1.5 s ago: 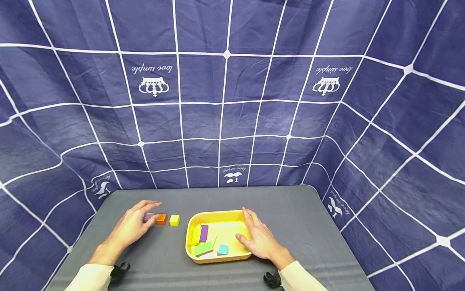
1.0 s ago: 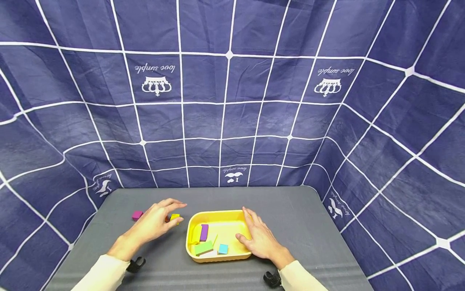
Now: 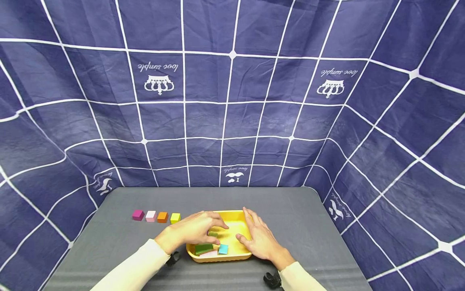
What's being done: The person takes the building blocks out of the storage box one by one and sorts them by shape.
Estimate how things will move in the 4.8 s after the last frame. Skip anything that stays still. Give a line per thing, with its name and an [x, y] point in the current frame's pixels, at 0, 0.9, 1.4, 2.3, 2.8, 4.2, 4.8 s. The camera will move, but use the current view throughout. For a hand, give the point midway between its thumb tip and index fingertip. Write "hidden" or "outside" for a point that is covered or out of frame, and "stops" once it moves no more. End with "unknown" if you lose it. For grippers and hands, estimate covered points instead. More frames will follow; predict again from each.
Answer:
cyan cube block: [223, 250] [226, 246] [227, 243] [226, 240] [221, 232] [191, 216] [174, 212]
left hand: [220, 240] [224, 252] [224, 249] [224, 244] [220, 236] [190, 219] [172, 213]

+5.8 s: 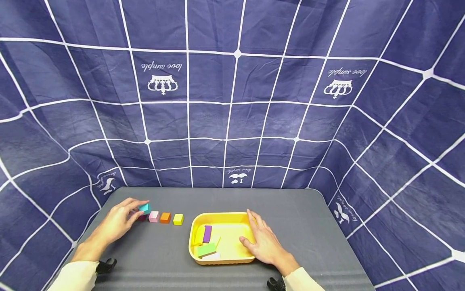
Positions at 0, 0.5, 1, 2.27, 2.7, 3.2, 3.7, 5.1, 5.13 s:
cyan cube block: [145, 209] [130, 211] stops
left hand: [139, 211] [123, 212] [120, 216] [123, 213] [135, 209] [159, 210] [181, 221] [216, 250] [217, 250]

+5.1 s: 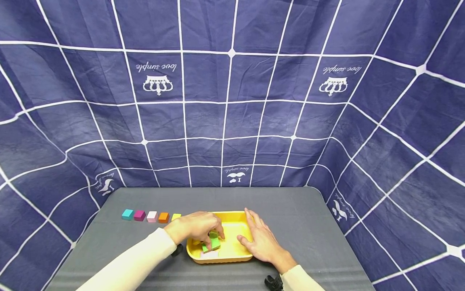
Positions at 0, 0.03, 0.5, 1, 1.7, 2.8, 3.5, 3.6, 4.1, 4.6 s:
green rectangular block: [211, 245] [212, 244] [215, 242] [215, 241] [210, 231] [187, 229] [173, 233] [173, 233] [171, 237] [171, 238]
left hand: [214, 249] [214, 249] [215, 249] [214, 249] [210, 235] [187, 234] [173, 237] [172, 238] [171, 241] [171, 243]

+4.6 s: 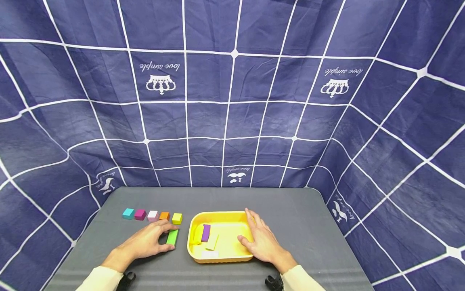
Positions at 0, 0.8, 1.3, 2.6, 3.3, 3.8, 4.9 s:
left hand: [172, 243] [172, 242] [177, 231] [199, 240] [199, 236] [198, 232] [193, 230]

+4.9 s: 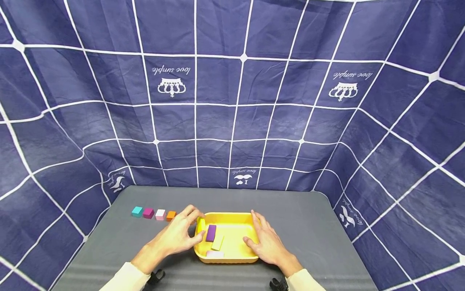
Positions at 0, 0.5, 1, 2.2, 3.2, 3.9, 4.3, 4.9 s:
bright yellow rectangular block: [201, 226] [192, 226] [181, 227] [165, 233] [164, 235] [165, 234] [166, 230] [166, 230]
left hand: [200, 229] [192, 228] [181, 230] [165, 235] [164, 238] [163, 239] [168, 233] [195, 227]

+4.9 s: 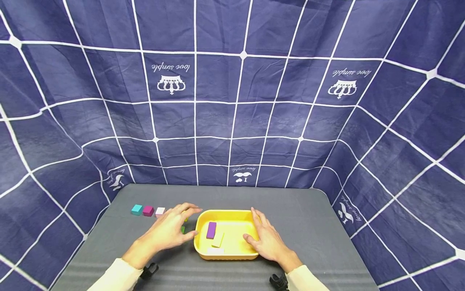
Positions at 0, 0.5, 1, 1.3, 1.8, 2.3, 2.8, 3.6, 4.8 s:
purple rectangular block: [211, 230] [211, 230] [213, 230] [217, 231] [217, 232] [218, 230] [218, 227] [212, 223] [185, 221]
left hand: [196, 225] [214, 232] [214, 238] [214, 240] [212, 240] [213, 237] [216, 234] [211, 228] [183, 226]

